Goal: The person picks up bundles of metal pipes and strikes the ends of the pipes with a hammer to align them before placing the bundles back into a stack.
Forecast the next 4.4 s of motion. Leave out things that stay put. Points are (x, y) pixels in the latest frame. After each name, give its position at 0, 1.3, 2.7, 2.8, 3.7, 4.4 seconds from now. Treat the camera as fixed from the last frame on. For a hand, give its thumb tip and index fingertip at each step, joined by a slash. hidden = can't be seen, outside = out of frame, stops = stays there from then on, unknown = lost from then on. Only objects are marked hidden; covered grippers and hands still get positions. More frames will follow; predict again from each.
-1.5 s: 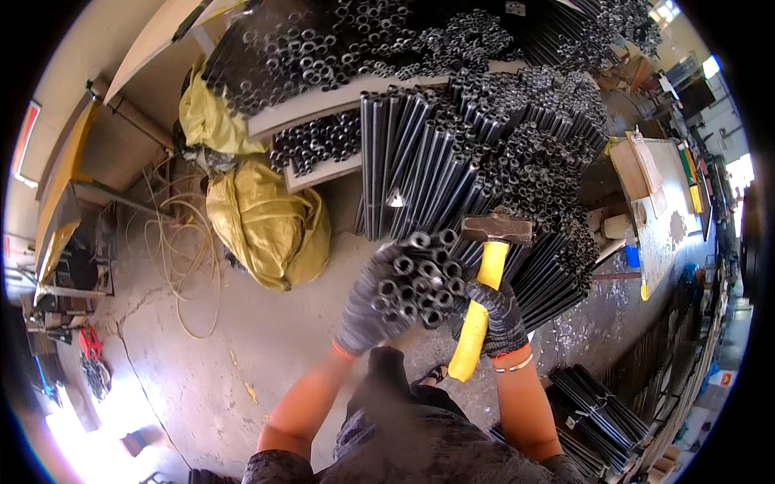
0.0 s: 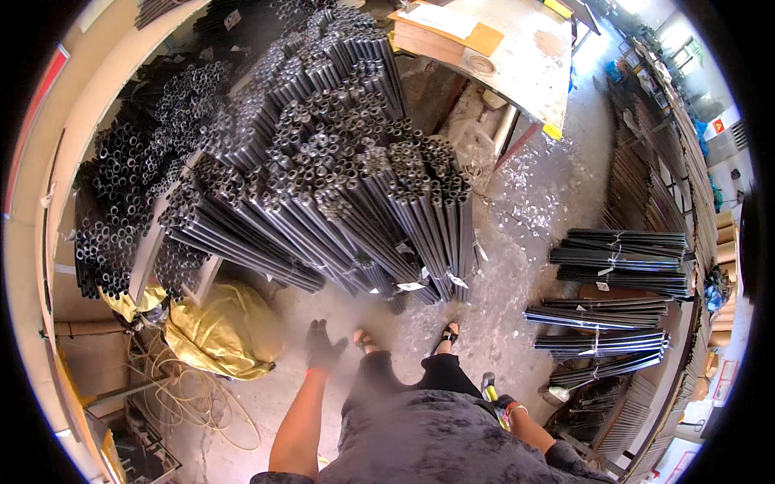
hammer with yellow handle: (493, 397) (517, 416) (571, 414) (568, 413) (550, 379) (613, 368)
bundle of metal pipes: (434, 236) (484, 274) (527, 371) (514, 375) (515, 376) (524, 359)
left hand: (345, 341)/(321, 320) (510, 283)/(512, 243) (570, 396)/(584, 377) (555, 400)/(567, 382) (534, 396)/(541, 380) (541, 385)/(555, 369)
right hand: (485, 408)/(493, 410) (509, 424)/(512, 429) (563, 421)/(564, 425) (561, 418)/(562, 422) (546, 394)/(552, 379) (602, 388)/(608, 371)

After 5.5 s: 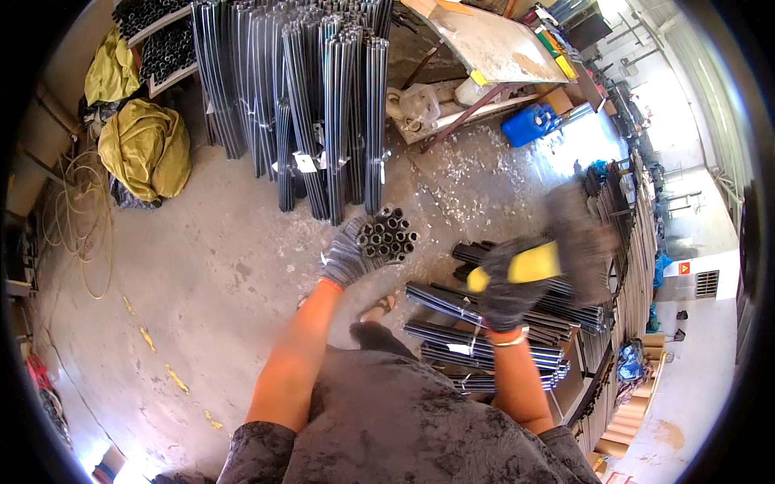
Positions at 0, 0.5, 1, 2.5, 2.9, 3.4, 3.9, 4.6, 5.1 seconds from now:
hammer with yellow handle: (540, 261) (444, 269) (457, 254) (522, 263) (541, 255) (507, 279) (489, 256) (487, 222) (490, 240)
left hand: (366, 213)/(392, 214) (368, 219)/(394, 221) (367, 213)/(392, 211) (359, 204)/(385, 203) (359, 209)/(383, 203) (368, 208)/(391, 202) (362, 202)/(392, 196) (360, 233)/(375, 220) (386, 270)/(373, 242)
right hand: (490, 251)/(496, 244) (442, 277)/(452, 268) (446, 266)/(458, 256) (460, 264)/(466, 257) (476, 267)/(480, 257) (452, 279)/(462, 270) (444, 271)/(454, 259) (454, 252)/(458, 248) (460, 268)/(466, 261)

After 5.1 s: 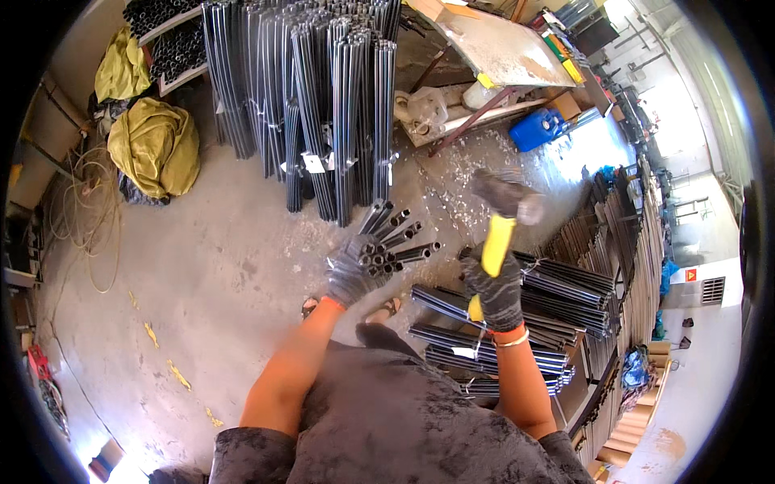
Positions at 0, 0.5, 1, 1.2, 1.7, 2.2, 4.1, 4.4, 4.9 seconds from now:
hammer with yellow handle: (498, 240) (457, 247) (440, 236) (450, 227) (432, 222) (572, 214) (473, 262) (549, 224) (553, 251)
bundle of metal pipes: (387, 242) (390, 259) (387, 266) (394, 265) (390, 268) (391, 249) (396, 244) stops
left hand: (393, 267)/(382, 240) (388, 287)/(390, 244) (396, 285)/(399, 248) (406, 285)/(408, 249) (400, 285)/(402, 257) (398, 250)/(407, 238) (380, 219)/(403, 223) (372, 215)/(400, 217) (379, 212)/(411, 216)
right hand: (467, 267)/(474, 261) (432, 260)/(434, 246) (420, 256)/(422, 246) (428, 250)/(427, 232) (413, 246)/(417, 238) (510, 226)/(528, 205) (453, 274)/(465, 259) (485, 243)/(492, 235) (469, 259)/(477, 247)

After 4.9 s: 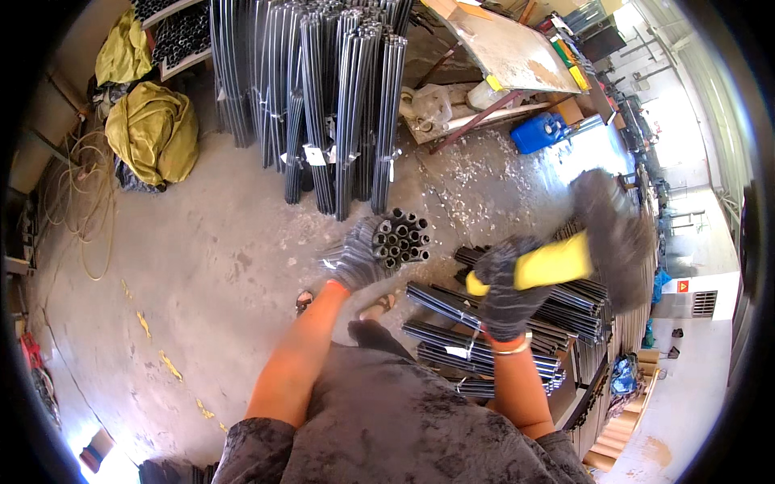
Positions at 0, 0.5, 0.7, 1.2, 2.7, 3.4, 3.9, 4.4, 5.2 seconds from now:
hammer with yellow handle: (557, 260) (506, 254) (467, 213) (508, 201) (535, 239) (441, 273) (429, 268) (448, 255) (453, 293)
left hand: (382, 212)/(414, 217) (400, 232)/(411, 223) (400, 252)/(407, 223) (399, 243)/(406, 231) (381, 219)/(397, 216) (388, 225)/(401, 216) (377, 217)/(396, 211) (381, 217)/(403, 211) (385, 229)/(405, 218)
right hand: (474, 264)/(482, 252) (457, 260)/(474, 244) (441, 247)/(449, 237) (465, 236)/(471, 228) (487, 257)/(498, 242) (439, 283)/(450, 270) (418, 279)/(426, 267) (424, 277)/(430, 266) (431, 305)/(436, 294)

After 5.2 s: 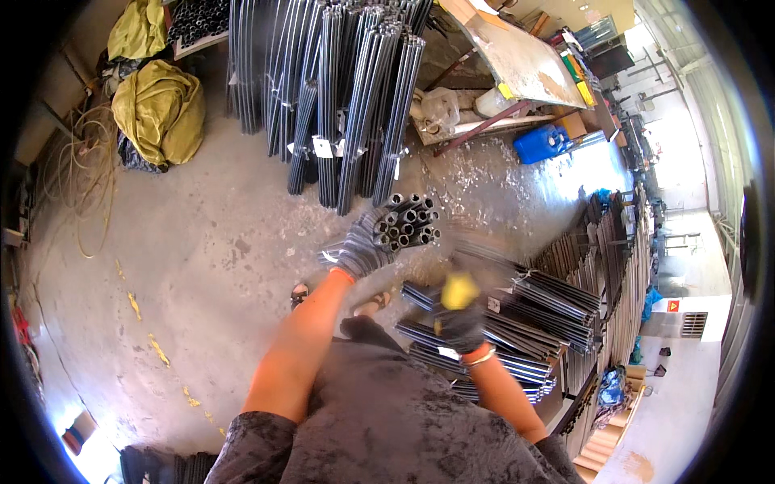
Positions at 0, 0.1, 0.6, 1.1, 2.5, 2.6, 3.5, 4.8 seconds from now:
hammer with yellow handle: (459, 288) (438, 281) (454, 253) (495, 224) (528, 229) (499, 272) (451, 239) (378, 248)
bundle of metal pipes: (401, 224) (396, 226) (401, 230) (394, 226) (396, 224) (402, 224) (394, 219) (398, 242)
left hand: (397, 220)/(416, 211) (389, 217)/(410, 210) (407, 247)/(406, 204) (394, 231)/(411, 203) (402, 242)/(403, 203) (404, 240)/(406, 203) (394, 240)/(398, 200) (402, 257)/(389, 231)
right hand: (437, 299)/(442, 288) (418, 306)/(422, 293) (429, 280)/(432, 268) (453, 258)/(457, 252) (464, 249)/(468, 241) (441, 269)/(448, 255) (427, 258)/(440, 246) (396, 269)/(395, 222)

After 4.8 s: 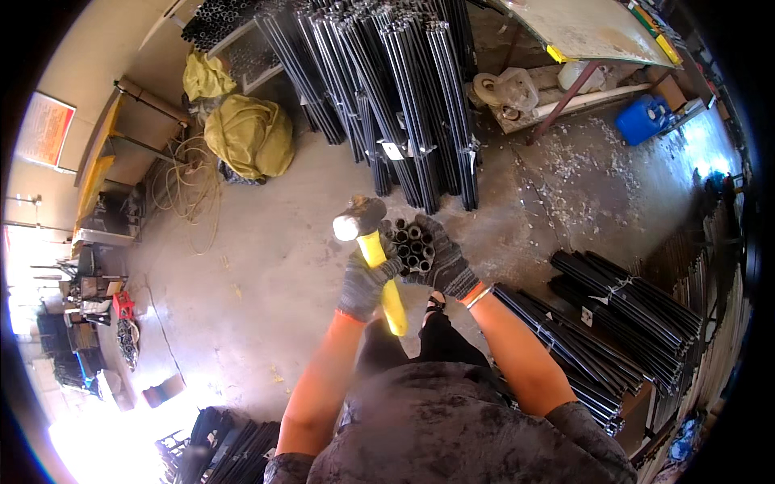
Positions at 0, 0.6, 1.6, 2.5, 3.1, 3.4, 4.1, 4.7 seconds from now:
hammer with yellow handle: (374, 254) (357, 274) (381, 278) (365, 289) (348, 271) (373, 278) (399, 275) (349, 275)
bundle of metal pipes: (409, 247) (409, 266) (413, 273) (413, 262) (411, 256) stops
left hand: (400, 264)/(390, 236) (383, 289)/(376, 262) (386, 283)/(372, 279) (374, 287)/(367, 288) (365, 277)/(363, 274) (387, 284)/(381, 287) (404, 269)/(398, 268) (374, 280)/(365, 275)
right hand: (405, 275)/(409, 226) (410, 281)/(412, 250) (413, 279)/(412, 254) (413, 265)/(402, 244) (408, 270)/(417, 244) (405, 271)/(413, 252) (408, 269)/(414, 248) (417, 255)/(426, 240)

